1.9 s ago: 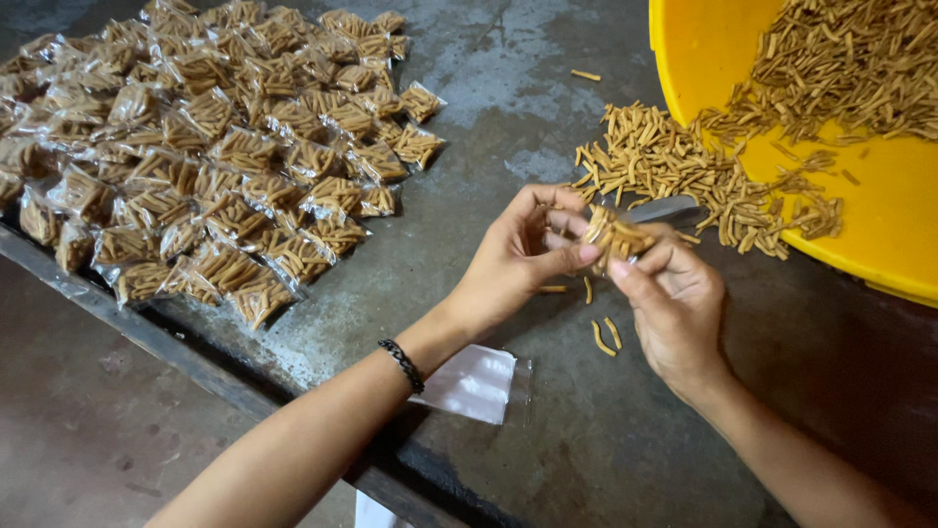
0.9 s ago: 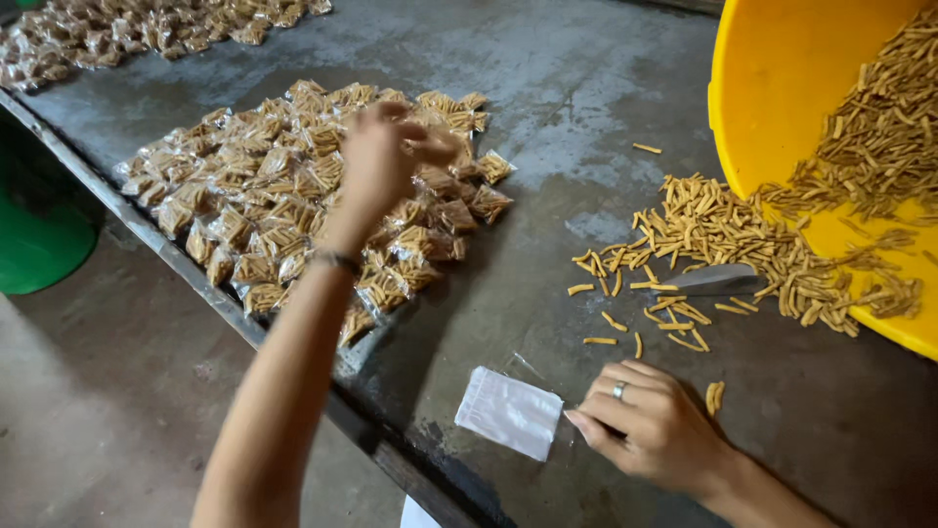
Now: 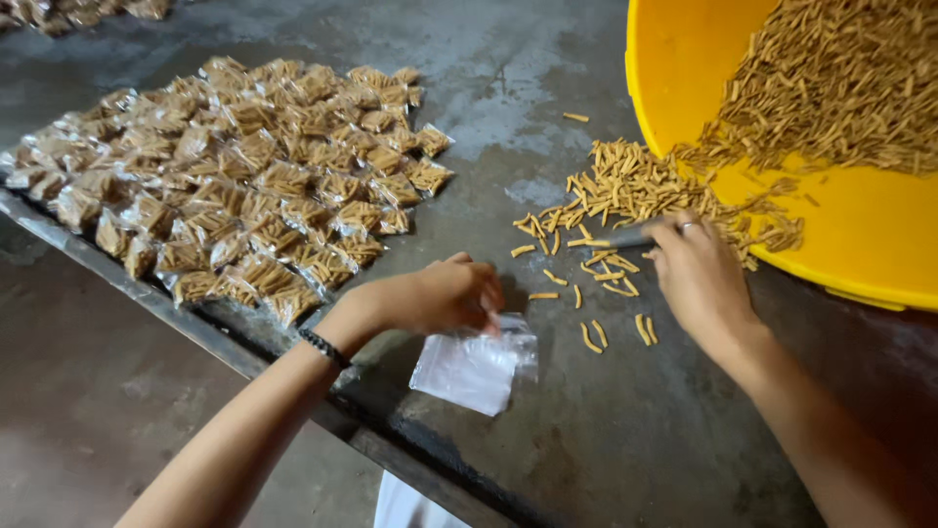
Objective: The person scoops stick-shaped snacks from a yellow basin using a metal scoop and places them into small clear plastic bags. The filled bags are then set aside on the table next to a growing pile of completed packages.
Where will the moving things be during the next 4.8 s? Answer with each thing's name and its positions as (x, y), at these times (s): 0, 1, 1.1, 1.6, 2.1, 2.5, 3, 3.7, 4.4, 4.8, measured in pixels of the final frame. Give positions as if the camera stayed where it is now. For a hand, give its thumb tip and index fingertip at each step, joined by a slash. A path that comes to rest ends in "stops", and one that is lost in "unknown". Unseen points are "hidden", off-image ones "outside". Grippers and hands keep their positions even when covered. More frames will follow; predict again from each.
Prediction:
metal scoop: (633, 236) (639, 208) (633, 212) (590, 231) (598, 211) (594, 220) (604, 213) (608, 216) (591, 210) (591, 210)
small clear snack bag: (501, 340) (539, 202) (539, 218) (564, 246) (544, 227) (549, 244) (572, 272) (574, 273) (572, 269) (580, 269)
left hand: (497, 332)/(499, 318) (515, 196)/(519, 201) (520, 208)/(524, 209) (560, 249)/(562, 248) (540, 219)/(539, 226) (553, 231)/(554, 236) (576, 295)/(588, 270) (576, 298)/(582, 281) (584, 292)/(587, 274) (578, 275)/(583, 272)
right hand: (654, 258)/(648, 237) (672, 223)/(679, 216) (662, 223)/(670, 218) (607, 247)/(599, 245) (630, 230)/(634, 228) (620, 242)/(620, 238) (639, 232)/(633, 231) (645, 230)/(636, 234) (594, 252)/(580, 238) (605, 252)/(599, 238)

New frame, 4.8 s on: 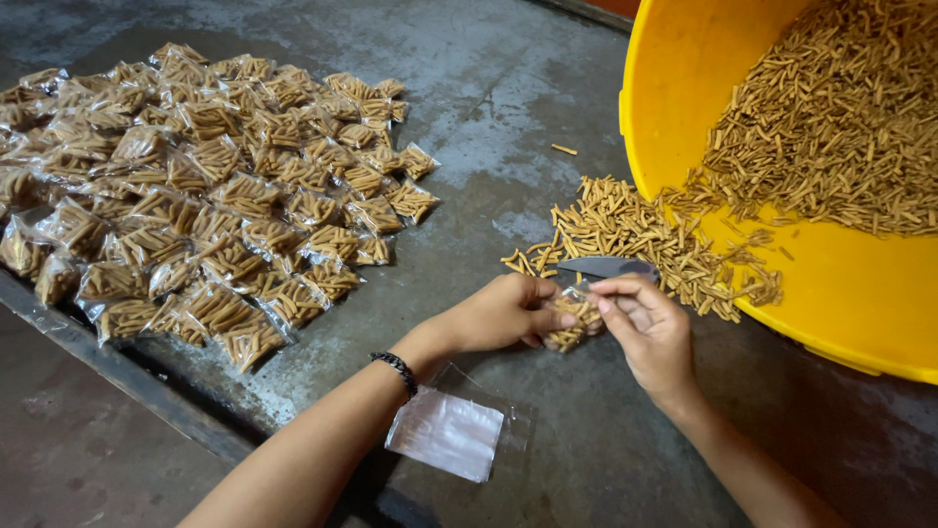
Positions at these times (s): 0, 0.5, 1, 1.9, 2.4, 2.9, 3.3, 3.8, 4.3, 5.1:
small clear snack bag: (573, 317) (568, 316) (565, 319) (575, 313) (567, 315) (571, 317) (571, 311) (640, 299) (564, 311) (557, 305)
left hand: (571, 324)/(574, 319) (572, 328)/(573, 319) (566, 331)/(564, 325) (572, 329)/(574, 319) (574, 332)/(578, 315) (574, 333)/(579, 306) (583, 328)/(590, 299) (549, 241)/(586, 226) (559, 296)/(561, 288) (563, 329)/(567, 296)
right hand: (601, 302)/(595, 287) (610, 298)/(593, 291) (592, 305)/(587, 288) (611, 296)/(604, 289) (576, 309)/(574, 293) (626, 263)/(589, 274) (574, 286)/(576, 274) (685, 270)/(687, 283) (573, 284)/(572, 280) (573, 281)/(571, 287)

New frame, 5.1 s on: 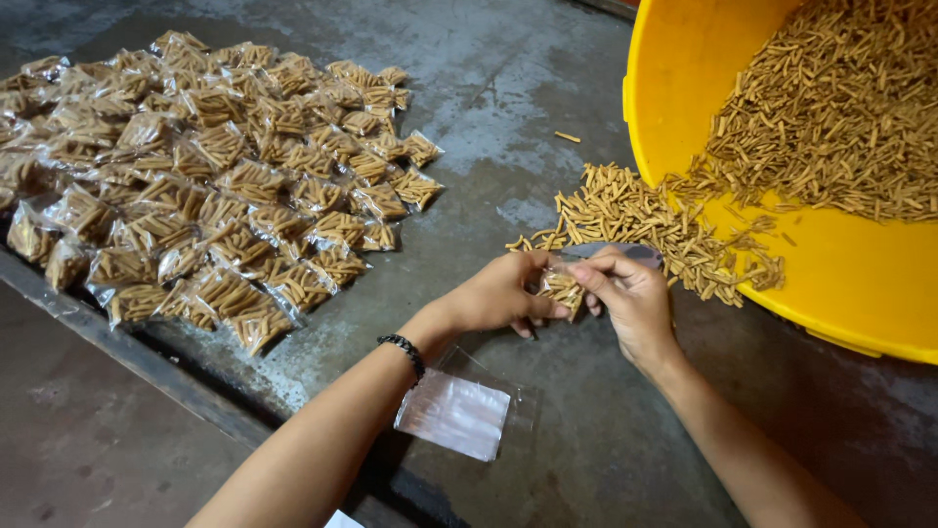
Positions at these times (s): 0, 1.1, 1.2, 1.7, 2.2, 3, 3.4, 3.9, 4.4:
small clear snack bag: (561, 290) (565, 299) (565, 298) (565, 288) (583, 240) (572, 256) (571, 266) (580, 269) (339, 186)
left hand: (567, 314)/(571, 282) (569, 302)/(568, 293) (570, 297)/(569, 288) (565, 274)/(567, 267) (572, 253)/(562, 248) (565, 251)/(553, 244) (552, 239)/(550, 228) (576, 273)/(576, 260) (347, 182)/(341, 185)
right hand: (577, 266)/(575, 272) (586, 260)/(576, 276) (585, 262)/(572, 265) (573, 272)/(576, 272) (584, 262)/(602, 271) (580, 272)/(599, 268) (570, 279)/(585, 241) (592, 263)/(570, 256) (575, 275)/(553, 262)

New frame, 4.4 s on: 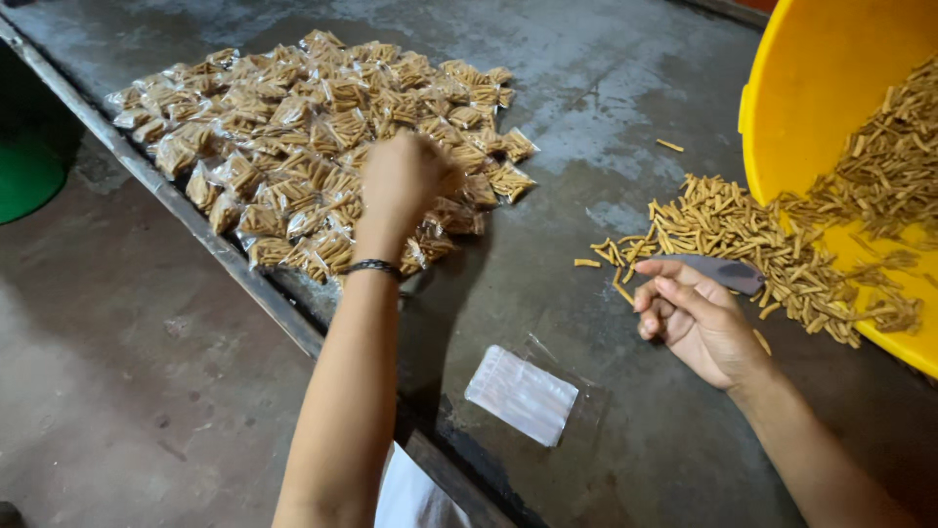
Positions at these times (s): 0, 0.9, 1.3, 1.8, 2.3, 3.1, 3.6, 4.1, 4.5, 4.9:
metal scoop: (714, 271) (679, 247) (610, 273) (704, 252) (671, 249) (645, 275) (664, 274) (737, 237) (710, 248) (685, 241)
small clear snack bag: hidden (556, 356) (563, 360) (588, 251) (586, 245) (594, 283) (627, 313) (627, 291) (627, 298) (632, 288)
left hand: (449, 170)/(444, 172) (545, 369)/(561, 350) (548, 355)/(559, 360) (571, 255)/(562, 265) (587, 249)/(582, 262) (610, 265)/(612, 263) (615, 333)/(633, 310) (631, 304)/(623, 300) (633, 313)/(635, 298) (644, 304)/(645, 283)
right hand: (664, 285)/(641, 269) (702, 274)/(701, 267) (641, 287)/(635, 282) (738, 263)/(738, 260) (717, 258)/(716, 256) (668, 282)/(666, 279) (700, 276)/(689, 282) (785, 253)/(770, 243) (664, 283)/(668, 232) (721, 237)/(714, 236)

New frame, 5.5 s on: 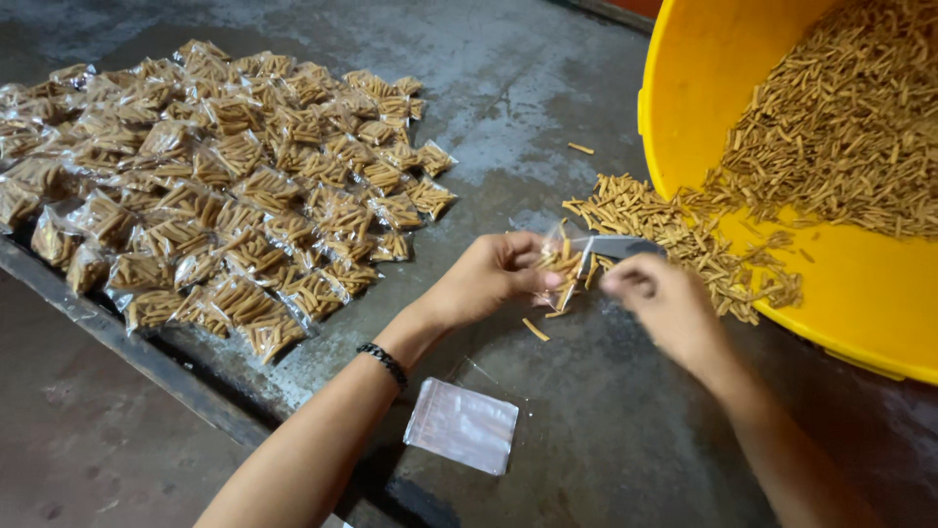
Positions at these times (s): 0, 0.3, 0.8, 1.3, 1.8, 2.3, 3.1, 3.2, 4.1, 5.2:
small clear snack bag: (561, 268) (547, 245) (576, 305) (584, 317) (581, 314) (591, 325) (582, 290) (589, 287) (585, 314) (566, 303)
left hand: (563, 282)/(567, 258) (562, 266)/(564, 227) (584, 323)/(593, 299) (598, 333)/(601, 327) (594, 353)/(603, 319) (592, 312)/(597, 297) (586, 303)/(586, 269) (580, 305)/(582, 276) (585, 318)/(596, 312) (576, 290)/(572, 276)
right hand: (610, 285)/(607, 274) (542, 323)/(518, 296) (585, 288)/(586, 282) (581, 295)/(576, 287) (595, 293)/(591, 291) (598, 292)/(597, 299) (600, 271)/(597, 265) (609, 265)/(606, 259) (595, 273)/(595, 275) (578, 289)/(579, 287)

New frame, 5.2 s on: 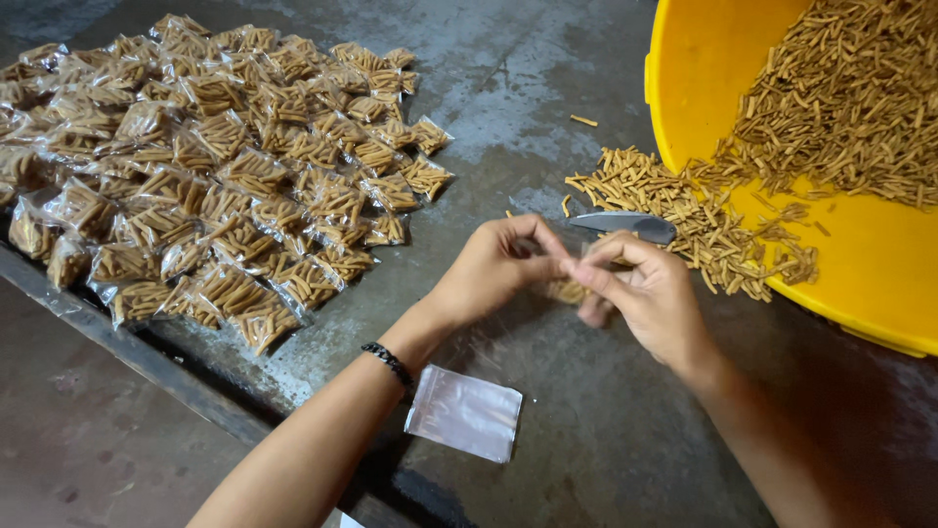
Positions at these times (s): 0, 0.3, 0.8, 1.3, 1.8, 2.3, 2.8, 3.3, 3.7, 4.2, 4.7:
metal scoop: (623, 224) (623, 224) (623, 224) (623, 224) (623, 224) (623, 224) (623, 224) (610, 221) (624, 222) (656, 248) (653, 243)
small clear snack bag: (569, 285) (580, 233) (594, 268) (594, 290) (393, 146) (183, 120) hidden hidden hidden hidden hidden
small clear snack bag: hidden hidden hidden hidden hidden hidden (525, 278) (514, 240) (529, 245) stops
left hand: (579, 270)/(574, 256) (568, 252)/(557, 248) (589, 271)/(612, 236) (583, 294)/(606, 276) (437, 144)/(425, 125) (243, 119)/(233, 118) (512, 287)/(513, 283) (519, 235)/(516, 233) (519, 249)/(525, 231) (511, 217)/(512, 230) (514, 227)/(513, 230)
right hand: (581, 269)/(583, 267) (588, 259)/(602, 269) (615, 259)/(615, 290) (608, 261)/(612, 285) (608, 259)/(590, 276) (524, 312)/(524, 306) (544, 297)/(552, 272) (633, 242)/(626, 234) (656, 248)/(657, 239) (687, 282)/(675, 280) (687, 262)/(676, 254)

